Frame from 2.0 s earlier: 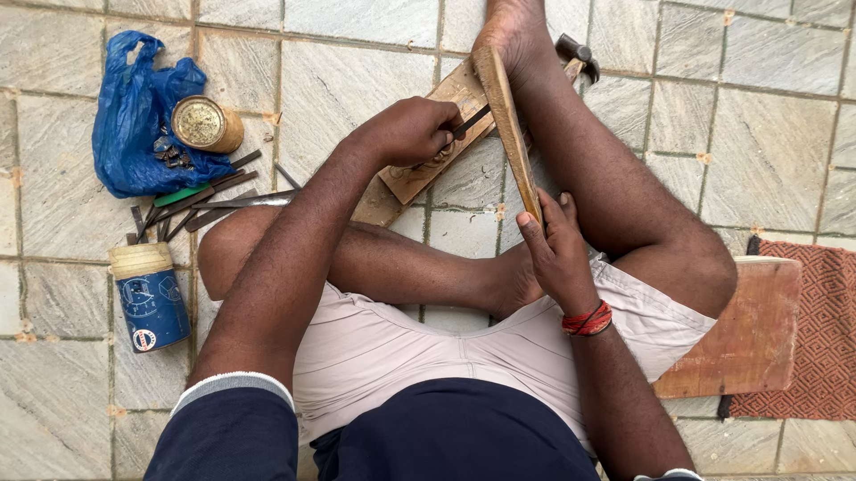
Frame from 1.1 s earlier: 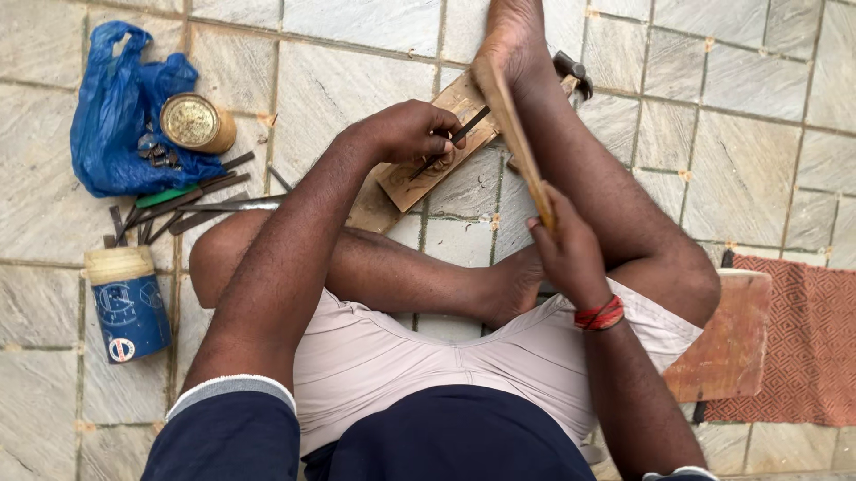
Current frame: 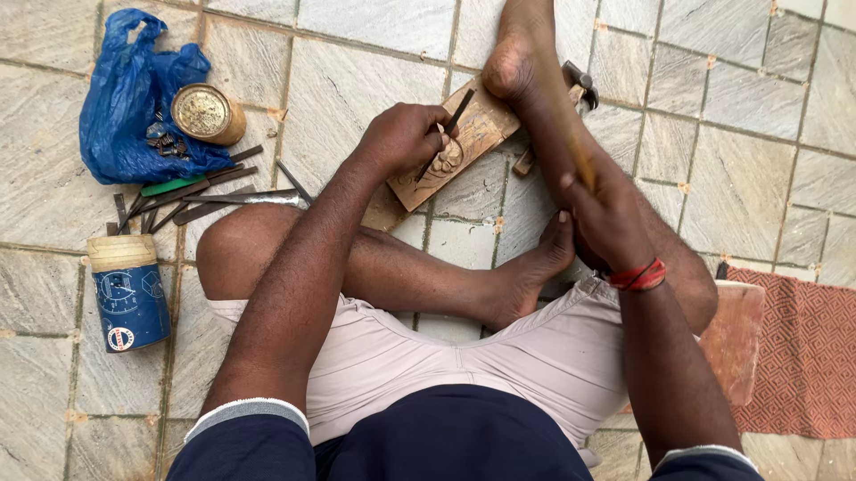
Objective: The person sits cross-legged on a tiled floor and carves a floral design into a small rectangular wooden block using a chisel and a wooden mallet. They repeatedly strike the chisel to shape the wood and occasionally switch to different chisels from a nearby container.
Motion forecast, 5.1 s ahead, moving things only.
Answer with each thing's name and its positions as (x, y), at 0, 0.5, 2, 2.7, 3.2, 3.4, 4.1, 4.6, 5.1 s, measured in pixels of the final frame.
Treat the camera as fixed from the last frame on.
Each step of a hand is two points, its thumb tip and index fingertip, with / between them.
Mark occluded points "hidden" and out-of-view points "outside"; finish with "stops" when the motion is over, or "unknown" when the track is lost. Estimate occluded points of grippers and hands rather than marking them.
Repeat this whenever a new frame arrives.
wooden stick mallet: (564, 110) (504, 111) (554, 111) (448, 100) (456, 114) (457, 145) (627, 103) (590, 108) (581, 110)
thin dark metal chisel: (445, 134) (439, 129) (419, 127) (410, 142) (404, 151) (403, 170) (441, 118) (481, 131) (479, 137)
left hand: (445, 138)/(449, 136) (433, 135)/(445, 131) (414, 134)/(419, 126) (409, 144)/(410, 133) (408, 157)/(402, 148) (413, 175)/(400, 165) (447, 135)/(445, 116) (466, 144)/(471, 136) (462, 146)/(469, 139)
right hand: (560, 176)/(566, 147) (547, 183)/(546, 136) (550, 132)/(548, 111) (541, 140)/(510, 98) (567, 149)/(520, 111) (569, 167)/(529, 137) (597, 206)/(582, 190) (582, 204)/(565, 186) (575, 205)/(564, 185)

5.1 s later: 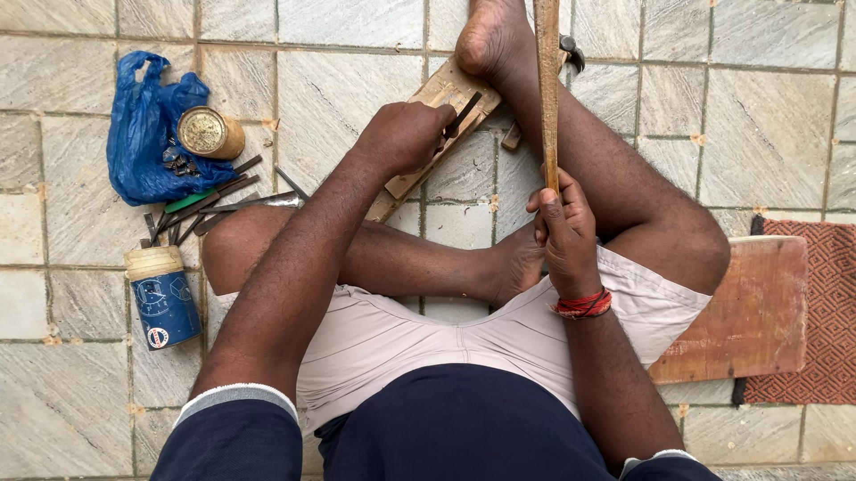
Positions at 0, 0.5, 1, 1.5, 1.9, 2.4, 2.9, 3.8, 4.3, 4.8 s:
wooden stick mallet: (548, 88) (543, 90) (542, 94) (502, 116) (551, 89) (515, 108) (531, 104) (515, 130) (585, 126) (519, 141)
thin dark metal chisel: (452, 127) (455, 125) (453, 127) (458, 135) hidden hidden hidden (498, 141) stops
left hand: (435, 138)/(443, 130) (437, 138)/(445, 128) (436, 141)/(443, 127) (452, 144)/(459, 142) (484, 120)/(485, 131) (483, 117)/(481, 126) (486, 124)/(487, 134) (491, 130)/(489, 142) (495, 138)/(492, 149) (495, 142)/(491, 157)
right hand: (549, 190)/(541, 168) (545, 192)/(541, 166) (544, 192)/(540, 166) (513, 200)/(530, 162) (539, 189)/(555, 153) (519, 194)/(531, 161) (522, 197)/(536, 162) (528, 212)/(553, 178) (529, 219)/(559, 186) (503, 226)/(529, 182)

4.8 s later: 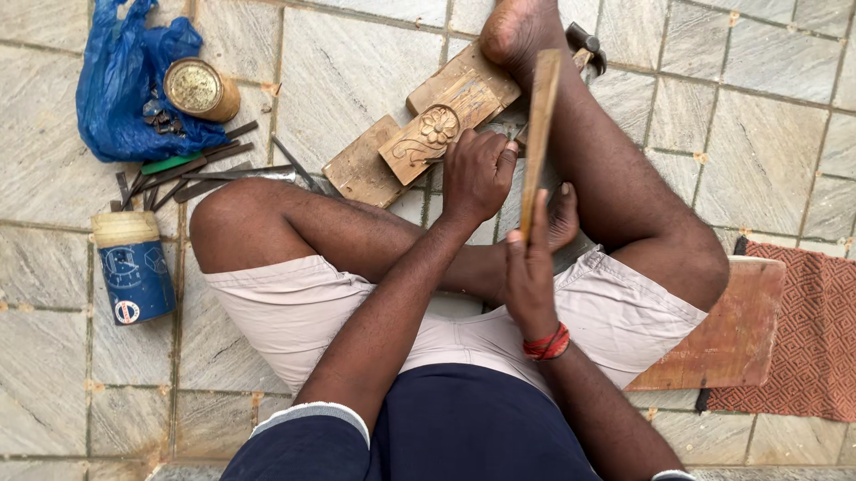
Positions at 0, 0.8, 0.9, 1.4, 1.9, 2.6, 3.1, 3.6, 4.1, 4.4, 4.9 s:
wooden stick mallet: (538, 147) (610, 163) (540, 156) (604, 152) (563, 142) (524, 137) (501, 128) (467, 129) (536, 131) (572, 133) (555, 123)
thin dark metal chisel: (515, 138) (470, 155) (473, 159) (476, 157) (466, 151) (459, 146) (443, 130) (415, 110) (304, 146) (297, 145) (333, 121)
left hand: (511, 143)/(503, 158) (511, 153)/(500, 165) (511, 154)/(504, 158) (511, 148)/(500, 160) (505, 136)/(495, 151) (491, 123)/(488, 136) (464, 104)/(464, 118) (412, 112)/(423, 110) (294, 147)/(322, 146) (289, 138)/(308, 132) (338, 85)/(342, 72)
right hand: (511, 232)/(543, 190) (544, 232)/(588, 207) (504, 237)/(536, 195) (538, 232)/(584, 202) (531, 225)/(565, 184) (522, 231)/(542, 186) (522, 224)/(530, 170) (520, 225)/(519, 172) (533, 228)/(551, 187) (558, 216)/(567, 176) (547, 210)/(558, 177)

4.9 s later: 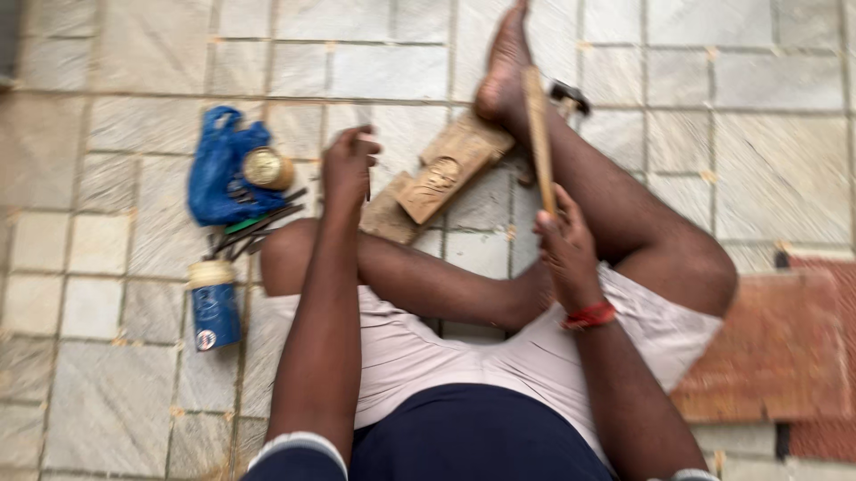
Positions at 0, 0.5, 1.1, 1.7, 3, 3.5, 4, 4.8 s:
wooden stick mallet: (539, 144) (516, 160) (520, 156) (524, 154) (516, 144) (510, 147) (511, 147) (517, 142)
thin dark metal chisel: (366, 167) (383, 154) (369, 154) stops
blue cylindrical container with cream rim: (213, 305) (213, 305) (213, 305) (213, 305) (192, 291) (186, 312) stops
short dark metal chisel: (337, 213) (337, 213) (337, 213) (319, 181) (309, 155) stops
narrow rusty chisel: hidden hidden hidden hidden hidden hidden (205, 264) (223, 218)
left hand: (368, 140)/(372, 132) (383, 152)/(388, 153) (292, 179)/(288, 157) (342, 232)/(340, 190) (236, 285)/(163, 275) (245, 310)/(185, 282) (197, 259)/(202, 263) (211, 206)/(213, 205)
right hand: (542, 215)/(554, 190) (521, 229)/(531, 198) (521, 225)/(536, 191) (526, 223)/(539, 191) (520, 215)/(534, 189) (512, 214)/(526, 184) (515, 217)/(527, 187) (521, 214)/(532, 184)

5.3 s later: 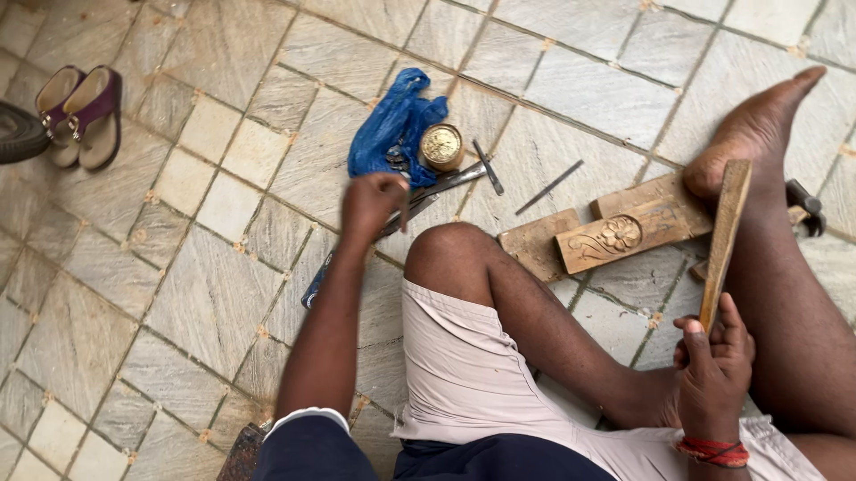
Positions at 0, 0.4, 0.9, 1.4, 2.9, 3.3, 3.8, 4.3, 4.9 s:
wooden stick mallet: (722, 244) (723, 247) (714, 246) (735, 259) (734, 250) (736, 248) (724, 266) (788, 280) (781, 268)
wide flat metal chisel: (412, 214) (412, 214) (412, 214) (417, 209) (417, 209) (414, 195) (621, 274) (698, 326) (670, 250)
left hand: (405, 186)/(404, 185) (395, 188)/(395, 190) (359, 250)/(342, 233) (411, 223)/(411, 214) (416, 225)/(406, 219) (414, 201)/(410, 204) (606, 268)/(603, 274) (708, 309)/(692, 313) (721, 270)/(691, 269)
right hand: (696, 326)/(722, 296) (694, 326)/(721, 298) (687, 323)/(712, 294) (702, 333)/(731, 308) (702, 333)/(727, 303) (697, 333)/(712, 299) (642, 330)/(648, 322) (672, 334)/(684, 328) (748, 320)/(735, 301)

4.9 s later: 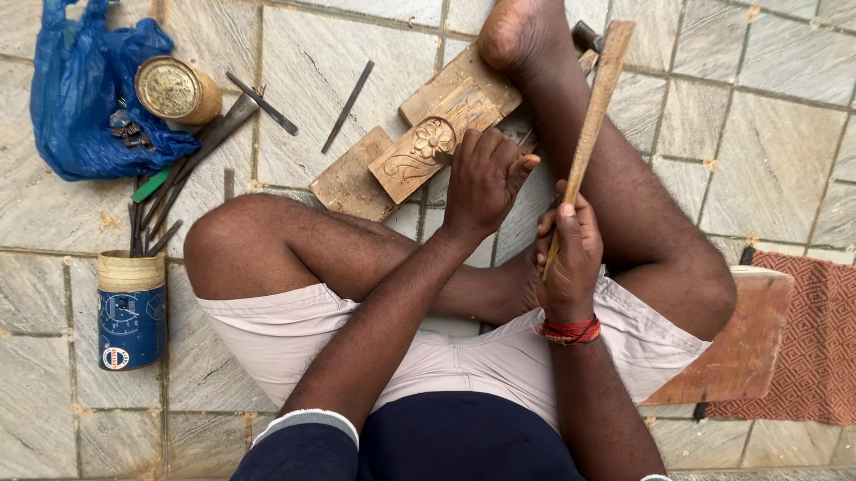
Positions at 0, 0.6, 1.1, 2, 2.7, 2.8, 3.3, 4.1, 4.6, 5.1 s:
wooden stick mallet: (588, 140) (600, 132) (544, 117) (552, 130) (569, 135) (595, 139) (548, 153) (573, 167) (590, 184) (543, 169)
wide flat metal chisel: (484, 158) (489, 156) (482, 159) (485, 162) (486, 166) (486, 166) (486, 169) (486, 170) stops
left hand: (537, 163)/(512, 165) (526, 144)/(502, 153) (522, 142)/(500, 148) (525, 151)/(509, 159) (512, 171)/(507, 169) (512, 172)/(506, 171) (512, 178)/(508, 175) (509, 179)/(506, 178) stops
right hand: (571, 208)/(557, 186) (578, 205)/(571, 170) (534, 207)/(538, 175) (520, 216)/(518, 198) (533, 218)/(529, 197) (542, 220)/(537, 200) (517, 223)/(505, 220) (531, 230)/(513, 220) (532, 235)/(522, 221) (503, 234)/(496, 227)

